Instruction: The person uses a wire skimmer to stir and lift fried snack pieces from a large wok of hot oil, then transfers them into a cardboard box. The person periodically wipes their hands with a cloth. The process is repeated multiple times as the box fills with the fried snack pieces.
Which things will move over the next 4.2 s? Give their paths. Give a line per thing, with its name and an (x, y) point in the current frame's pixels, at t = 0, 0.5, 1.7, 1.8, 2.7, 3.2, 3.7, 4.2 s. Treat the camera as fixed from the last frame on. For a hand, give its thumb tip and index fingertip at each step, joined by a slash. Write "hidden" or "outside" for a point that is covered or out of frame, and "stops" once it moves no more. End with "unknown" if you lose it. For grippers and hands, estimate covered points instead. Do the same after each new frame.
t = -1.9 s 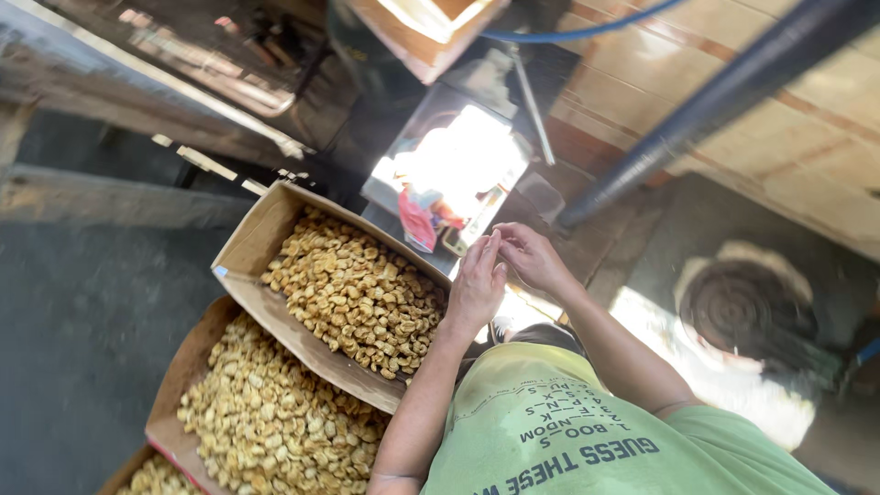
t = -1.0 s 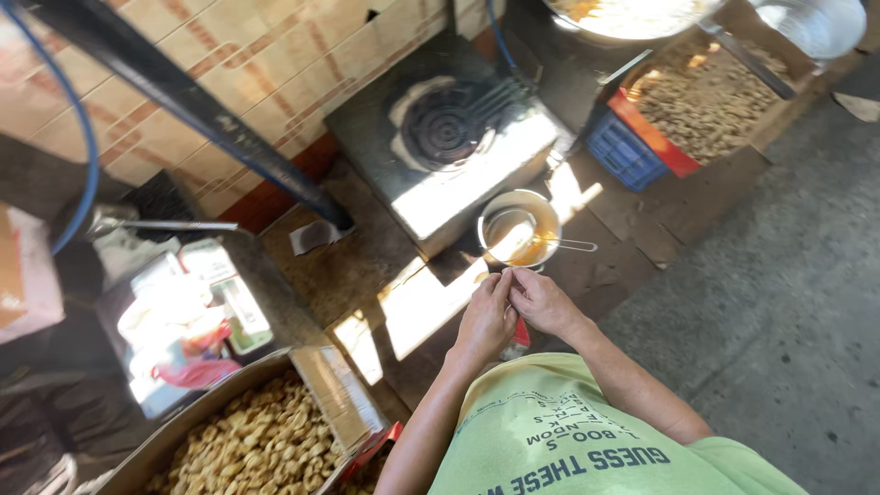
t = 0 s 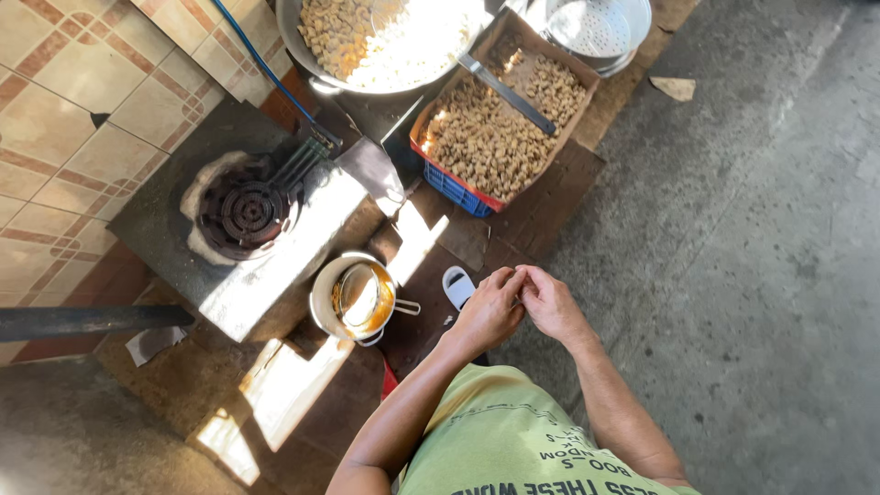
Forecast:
long-handled wire skimmer: (461, 59) (461, 59) (456, 72) (450, 74) (462, 60) (459, 32) (465, 57) (473, 47)
left hand: (518, 306)/(522, 267) (513, 112)/(503, 79) (480, 71)/(456, 60) (481, 73)/(458, 62) (484, 60)/(467, 48) (484, 70)/(468, 59) (489, 74)/(473, 64) (509, 69)/(487, 63)
right hand: (522, 282)/(518, 268) (521, 92)/(524, 79) (507, 64)/(501, 59) (492, 64)/(486, 62) (501, 50)/(501, 49) (500, 33)/(500, 29) (517, 44)/(511, 42) (519, 20)/(507, 20)

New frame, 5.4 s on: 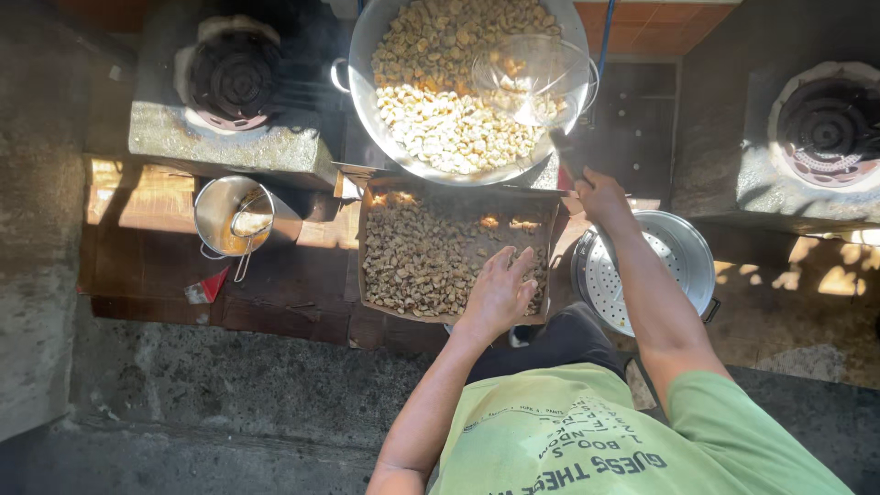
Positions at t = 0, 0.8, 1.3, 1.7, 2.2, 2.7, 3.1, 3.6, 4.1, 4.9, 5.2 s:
long-handled wire skimmer: (553, 127) (533, 73) (490, 97) (505, 126) (522, 141) (557, 121) (563, 125) (590, 46) (558, 86) (559, 103) (555, 68)
left hand: (535, 290)/(527, 253) (585, 202)/(569, 173) (582, 209)/(557, 181) (596, 231)/(568, 207) (592, 266)/(570, 234) (580, 274)/(557, 241) (589, 243)/(570, 208) (593, 229)/(571, 199) (601, 216)/(581, 174) (603, 236)/(578, 209) (598, 234)/(572, 210)
right hand: (577, 190)/(589, 176) (570, 118)/(570, 104) (543, 129)/(537, 114) (559, 145)/(552, 134) (581, 168)/(572, 147) (617, 156)/(610, 133) (603, 166)/(619, 157) (650, 119)/(662, 107) (596, 144)/(604, 136) (614, 143)/(614, 146) (620, 102)/(633, 99)

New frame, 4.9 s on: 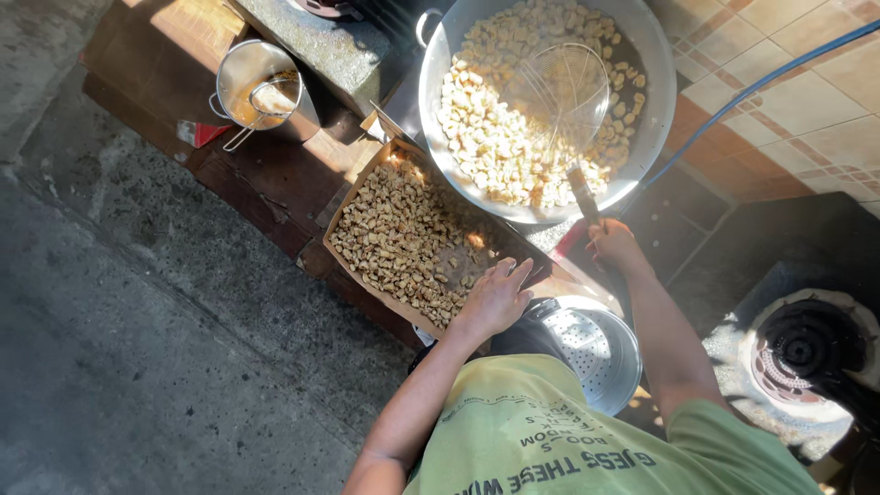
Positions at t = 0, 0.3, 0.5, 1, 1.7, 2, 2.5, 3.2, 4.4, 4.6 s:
long-handled wire skimmer: (573, 159) (591, 128) (629, 100) (592, 111) (571, 142) (582, 122) (611, 169) (518, 130) (550, 166) (500, 171)
left hand: (528, 293)/(525, 257) (525, 289)/(520, 255) (539, 283)/(535, 245) (548, 289)/(546, 249) (542, 287)/(541, 248) (538, 288)/(534, 252) (550, 315)/(539, 267) (492, 273)/(482, 226) (473, 277)/(479, 239) (418, 255)/(436, 213)
right hand: (590, 225)/(588, 227) (618, 196)/(629, 200) (653, 175)/(669, 170) (635, 169)/(642, 161) (600, 217)/(603, 216) (593, 187)/(602, 192) (577, 242)/(582, 247) (493, 202)/(503, 206) (500, 224)/(513, 226) (457, 205)/(467, 211)

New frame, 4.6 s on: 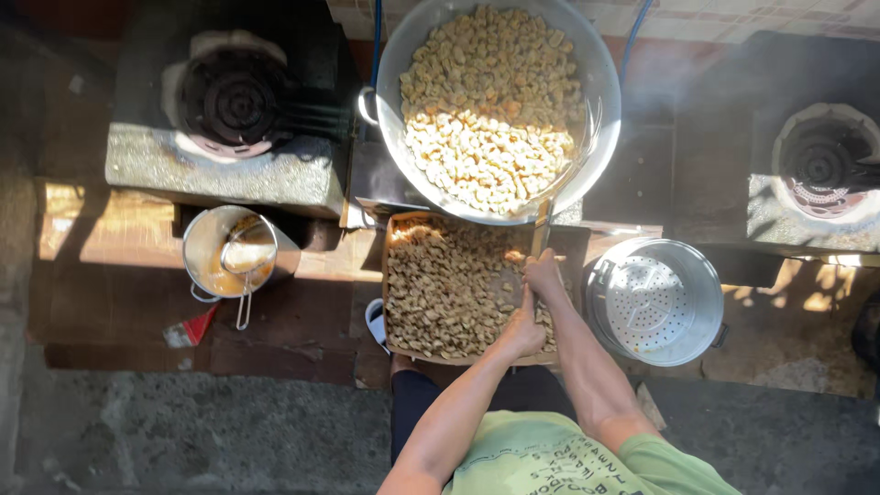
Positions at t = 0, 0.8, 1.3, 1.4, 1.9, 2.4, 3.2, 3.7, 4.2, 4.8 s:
long-handled wire skimmer: (553, 195) (484, 160) (542, 163) (560, 170) (507, 198) (479, 127) (480, 168) (414, 173) (398, 105) (425, 138)
left hand: (541, 324)/(525, 274) (460, 312)/(450, 263) (498, 320)/(492, 266) (501, 322)/(500, 268) (416, 289)/(434, 245) (375, 245)/(397, 202) (368, 274)/(398, 236) (292, 215)/(333, 191) (262, 191)/(302, 153) (328, 219)/(355, 178)
right hand: (530, 249)/(541, 247) (464, 231)/(473, 237) (505, 243)/(517, 247) (516, 246)/(531, 248) (457, 237)/(465, 240) (427, 186)/(438, 194) (422, 219)/(433, 228) (366, 196)/(376, 202) (347, 149)/(364, 161) (381, 183)/(385, 192)

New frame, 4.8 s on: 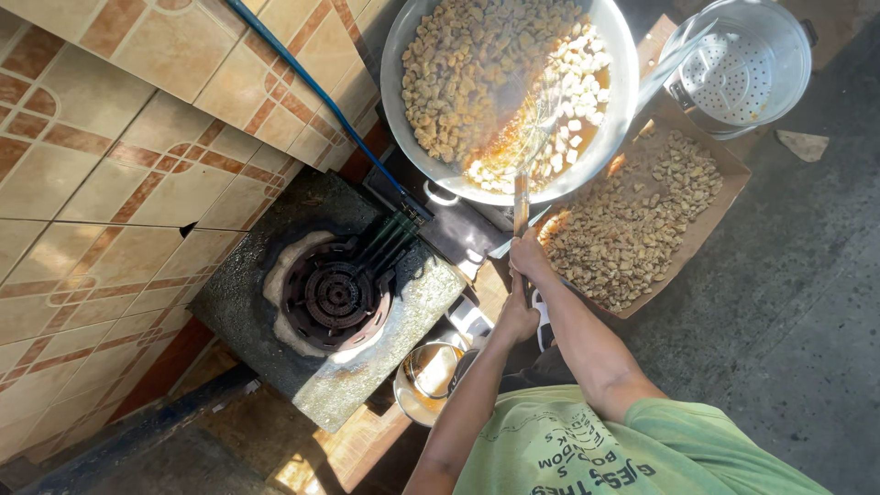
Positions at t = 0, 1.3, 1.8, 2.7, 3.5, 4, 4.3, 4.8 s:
long-handled wire skimmer: (525, 165) (558, 178) (581, 164) (533, 174) stops
left hand: (538, 302)/(512, 254) (636, 347)/(609, 307) (607, 356)/(598, 329) (686, 440)/(675, 402) outside outside outside outside
right hand: (517, 236)/(524, 238) (593, 283)/(599, 276) (649, 296)/(654, 278) (699, 396)/(692, 368) outside outside outside outside

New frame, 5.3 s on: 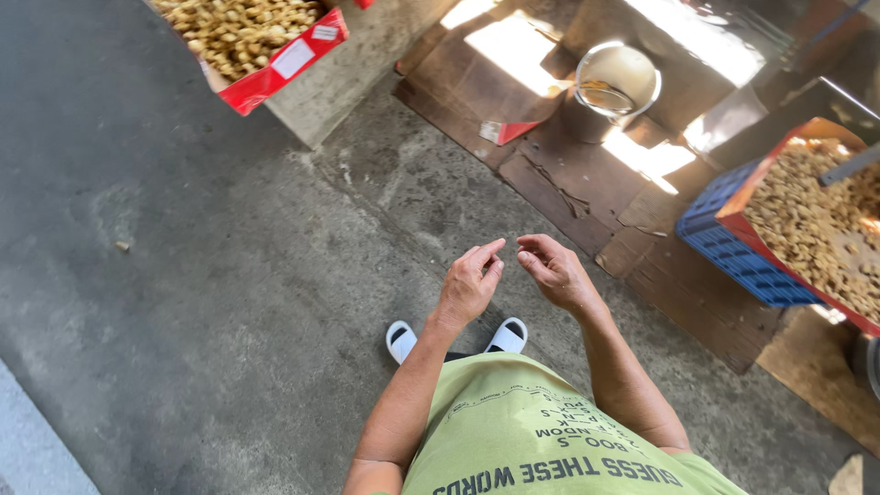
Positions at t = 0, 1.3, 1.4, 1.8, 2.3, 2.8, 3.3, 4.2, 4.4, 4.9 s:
pink and blue cloth: outside outside outside outside outside outside outside outside outside (543, 2)
left hand: (499, 264)/(501, 240) (345, 200)/(334, 173) (341, 180)/(331, 152) (368, 69)/(367, 48) outside outside outside outside outside outside
right hand: (521, 254)/(521, 240) (388, 162)/(388, 165) (387, 142)/(388, 144) (417, 55)/(417, 60) outside outside outside outside outside outside

